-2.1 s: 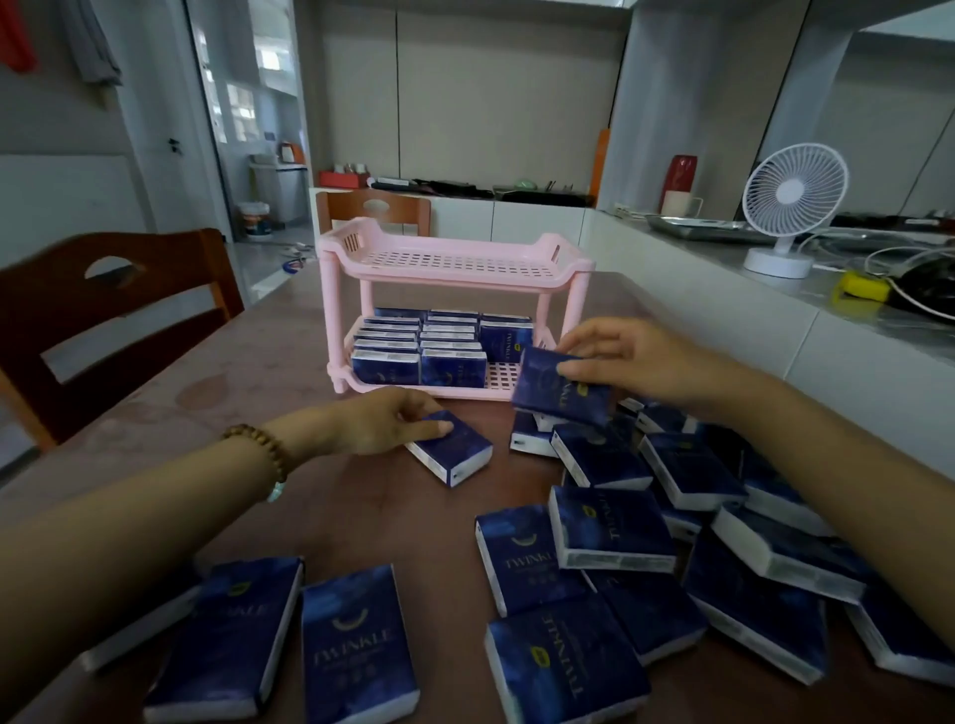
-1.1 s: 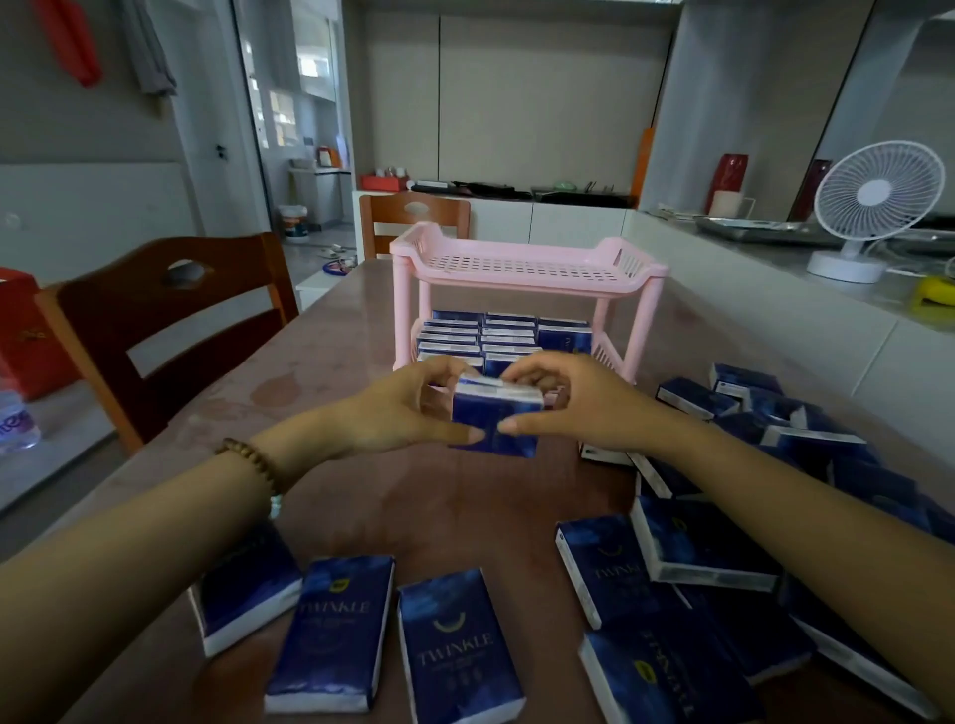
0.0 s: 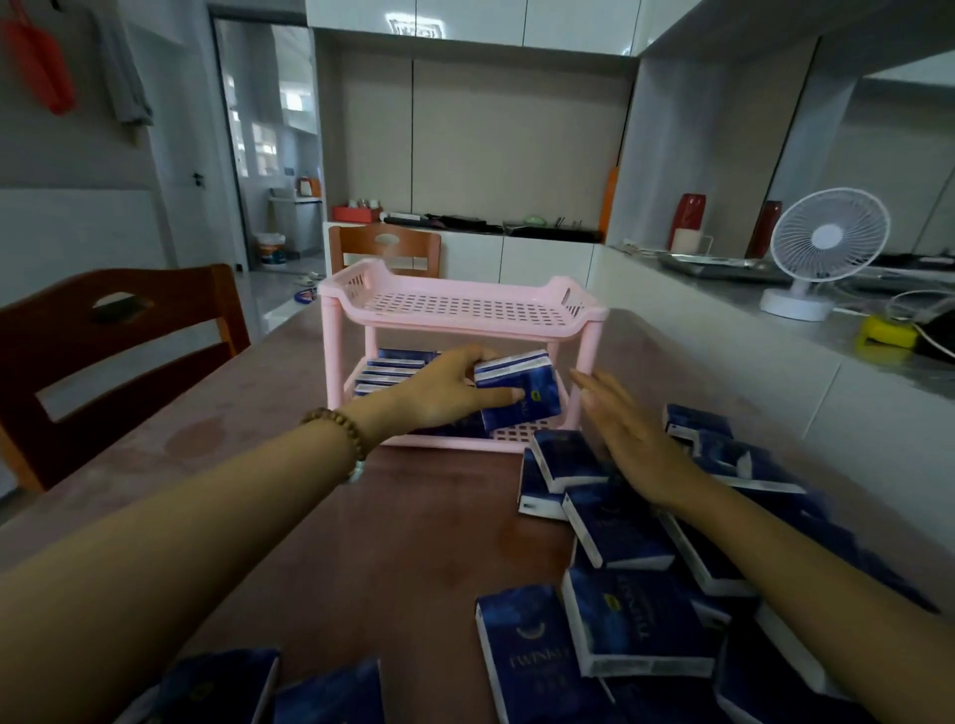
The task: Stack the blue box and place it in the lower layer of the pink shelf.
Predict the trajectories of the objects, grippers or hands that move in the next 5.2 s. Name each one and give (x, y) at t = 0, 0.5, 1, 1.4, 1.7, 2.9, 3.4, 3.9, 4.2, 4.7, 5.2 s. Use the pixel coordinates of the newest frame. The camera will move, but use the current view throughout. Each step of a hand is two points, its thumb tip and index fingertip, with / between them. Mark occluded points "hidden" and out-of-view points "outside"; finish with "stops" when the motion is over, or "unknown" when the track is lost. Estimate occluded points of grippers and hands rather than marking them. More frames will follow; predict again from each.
blue Twinkle box: (566, 458) (566, 458) (566, 458) (566, 458) (565, 460) (485, 456) (529, 398) (536, 388) (534, 386) (531, 406) (519, 421)
blue Twinkle box: (540, 491) (540, 491) (540, 491) (540, 491) (540, 491) (480, 422) (527, 372) (537, 366) (537, 366) (530, 383) (515, 395)
left hand: (517, 391)/(514, 379) (528, 388)/(524, 368) (516, 402)/(508, 367) (516, 372)/(505, 374) (548, 437)/(528, 457) (478, 461)/(482, 430) (529, 392)/(524, 385) (537, 384)/(541, 367) (535, 379)/(541, 376) (531, 406)/(529, 386) (477, 391)/(451, 346)
right hand: (585, 392)/(564, 362) (584, 398)/(564, 360) (583, 398)/(562, 360) (600, 379)/(608, 395) (569, 443)/(578, 449) (569, 387)/(561, 391) (602, 383)/(576, 364) (597, 388)/(572, 366) (595, 385)/(572, 364) (592, 390)/(572, 368) (551, 420)/(560, 389)

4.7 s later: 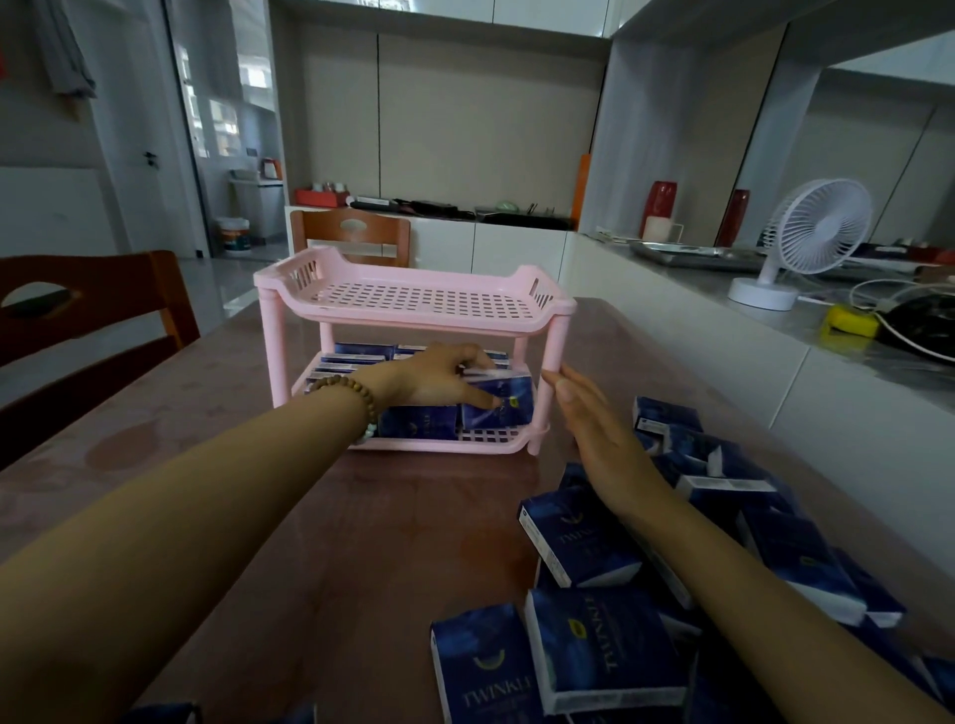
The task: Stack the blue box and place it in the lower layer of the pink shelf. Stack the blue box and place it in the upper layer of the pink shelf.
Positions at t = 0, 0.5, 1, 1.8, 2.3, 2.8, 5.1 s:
blue Twinkle box: (497, 378) (483, 392) stops
left hand: (497, 402)/(495, 380) (436, 389)/(408, 341) (327, 424)/(313, 396) (307, 370)/(294, 344) (324, 396)/(347, 367) (323, 404)/(320, 371) outside/(197, 648)
right hand: (559, 387)/(539, 363) (517, 418)/(527, 384) (495, 427)/(500, 389) (514, 397)/(513, 347) (496, 389)/(477, 371) (451, 451)/(448, 358) outside

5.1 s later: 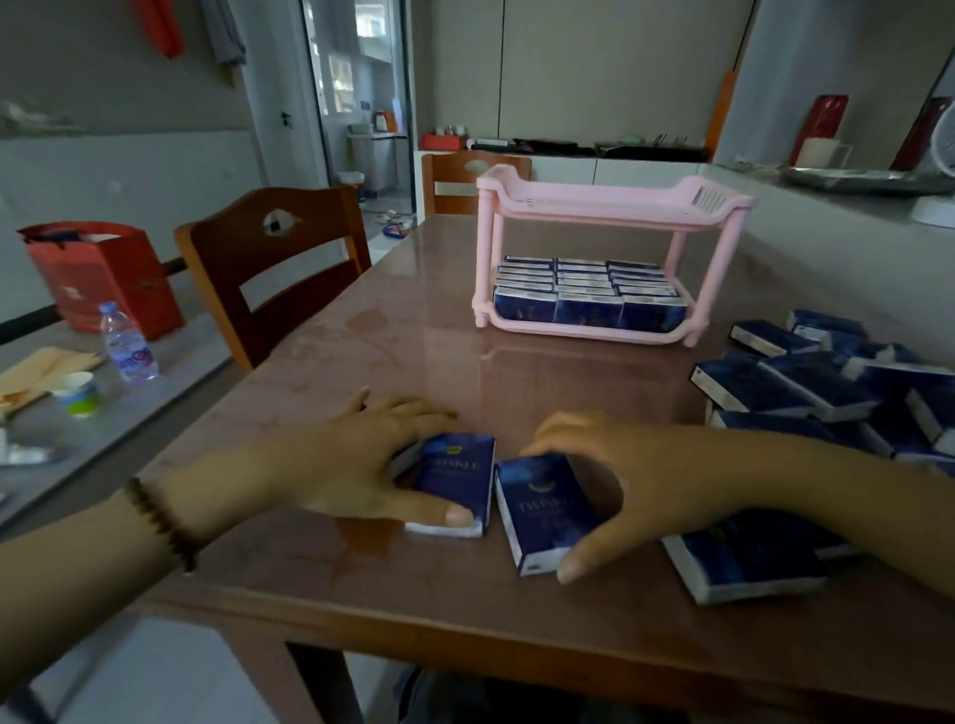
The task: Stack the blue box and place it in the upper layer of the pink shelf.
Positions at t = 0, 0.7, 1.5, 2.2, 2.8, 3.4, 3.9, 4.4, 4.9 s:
blue Twinkle box: (451, 484) (502, 378) (546, 125) (533, 168) (533, 172) (533, 171) (531, 153) (536, 144) (537, 145)
blue Twinkle box: (546, 511) (556, 359) (614, 110) (575, 177) (576, 176) (576, 175) (543, 175) (532, 173) (534, 175)
left hand: (457, 519)/(469, 426) (506, 356)/(523, 340) (544, 106)/(553, 89) (532, 155)/(543, 146) (539, 163)/(550, 142) (527, 157)/(534, 152) (548, 136)/(546, 151) (539, 139)/(542, 147) (535, 156)/(535, 134)
right hand: (558, 565)/(507, 473) (547, 404)/(546, 325) (609, 99)/(610, 93) (570, 166)/(569, 159) (566, 167)/(565, 158) (575, 176)/(571, 163) (541, 170)/(556, 146) (531, 172)/(541, 146) (539, 164)/(539, 132)

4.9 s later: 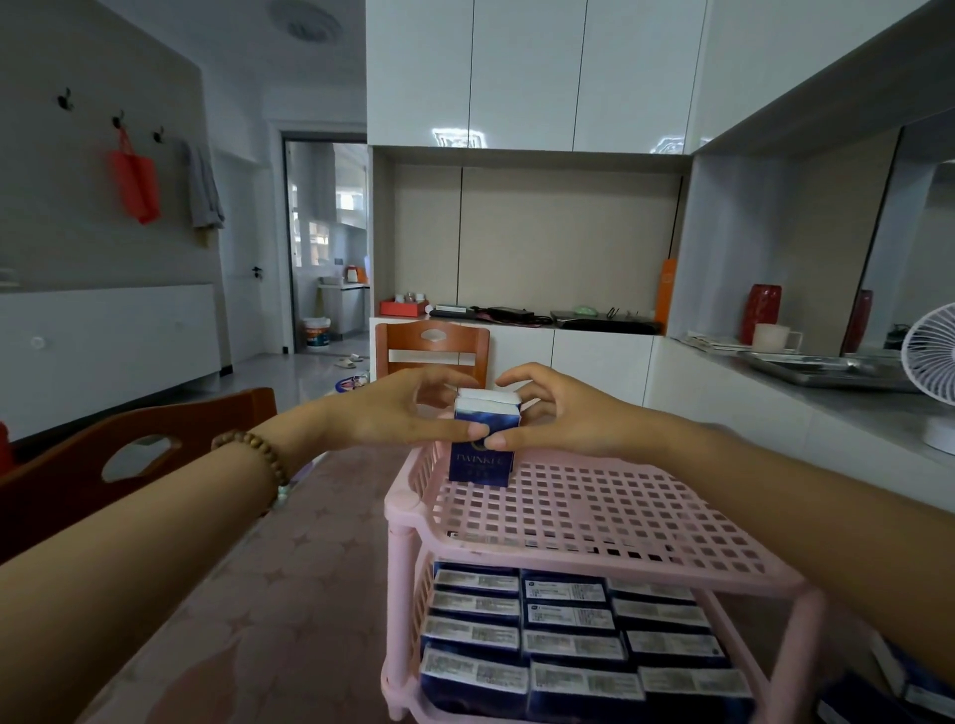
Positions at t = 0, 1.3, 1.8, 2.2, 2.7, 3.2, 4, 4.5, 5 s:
blue Twinkle box: (486, 400) (482, 357) (498, 398) stops
blue Twinkle box: (483, 443) (494, 377) (497, 446) (495, 444) (494, 426) stops
left hand: (483, 424)/(484, 380) (492, 408)/(505, 383) (488, 440)/(491, 396) (484, 441)/(488, 400) (457, 423)/(447, 376) outside outside outside outside
right hand: (489, 436)/(489, 378) (514, 371)/(504, 355) (497, 435)/(489, 384) (510, 459)/(499, 405) (538, 413)/(530, 337) outside unknown

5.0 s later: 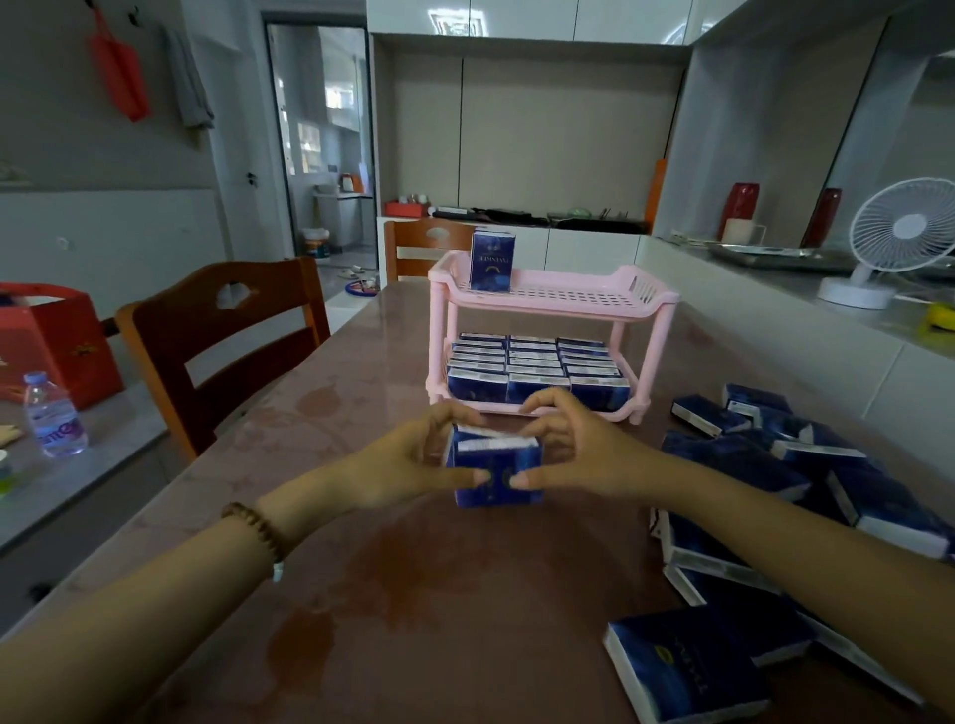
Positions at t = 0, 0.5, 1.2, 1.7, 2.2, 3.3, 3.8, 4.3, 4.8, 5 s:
blue Twinkle box: (491, 446) (477, 324) (497, 221) (492, 239) stops
blue Twinkle box: (498, 472) (495, 360) (497, 264) (492, 278) (487, 259) stops
blue Twinkle box: (686, 666) hidden hidden hidden hidden (687, 677) (577, 519) (551, 470) (540, 447) (543, 416)
blue Twinkle box: (719, 549) hidden hidden hidden hidden (737, 555) (741, 530) (553, 498) (551, 484) (553, 457)
left hand: (478, 473)/(488, 427) (474, 339)/(470, 311) (482, 242)/(482, 219) (480, 257)/(472, 236) (479, 243)/(466, 218) (719, 698)/(680, 628) (572, 539)/(590, 501) (551, 480)/(566, 449) (522, 492)/(541, 454) (531, 460)/(550, 417)
right hand: (515, 479)/(519, 422) (494, 372)/(491, 324) (495, 252)/(508, 223) (489, 273)/(508, 242) (505, 248)/(525, 219) (753, 560)/(718, 542) (728, 549)/(723, 485) (557, 504)/(574, 447) (555, 482)/(547, 430) (558, 452)/(552, 404)

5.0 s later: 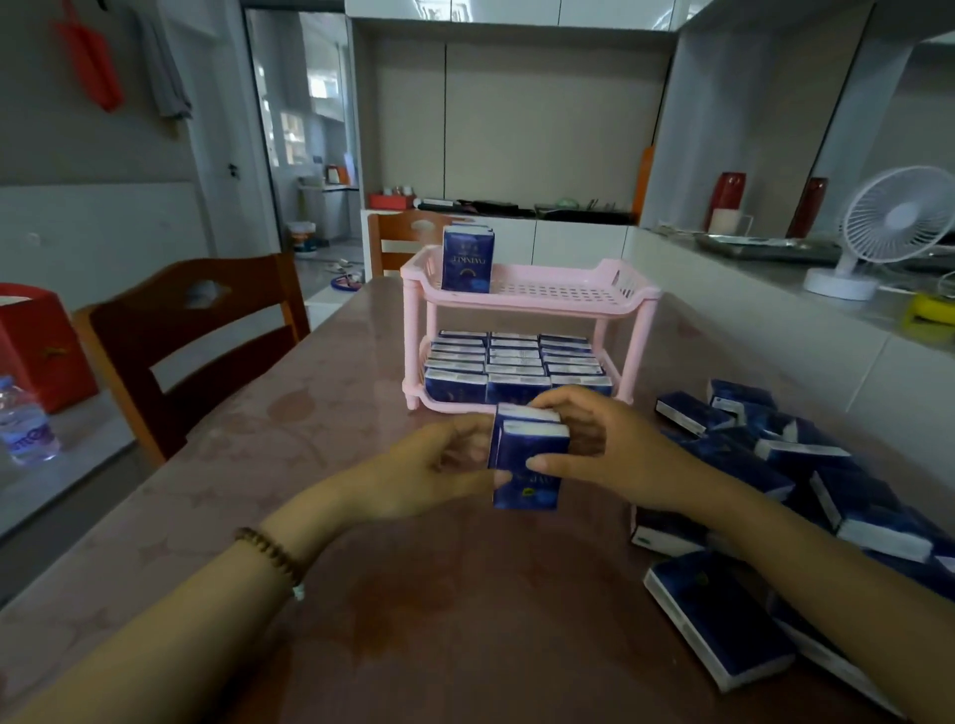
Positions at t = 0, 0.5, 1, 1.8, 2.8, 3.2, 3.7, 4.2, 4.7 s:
blue Twinkle box: (518, 425) (471, 226) (469, 240) (462, 243) stops
blue Twinkle box: (531, 466) (485, 230) (469, 261) (459, 271) stops
left hand: (506, 471)/(526, 425) (427, 241)/(408, 204) (459, 263)/(448, 217) (475, 276)/(479, 238) (471, 279)/(477, 237) (468, 279)/(473, 231) (464, 286)/(474, 237) (468, 256)/(444, 187) (513, 329)/(474, 245)
right hand: (534, 463)/(528, 412) (485, 216)/(492, 188) (467, 264)/(477, 226) (486, 201)/(450, 234) (473, 199)/(446, 235) (482, 198)/(450, 232) (475, 199)/(447, 232) (505, 187)/(511, 197) (656, 367)/(647, 293)

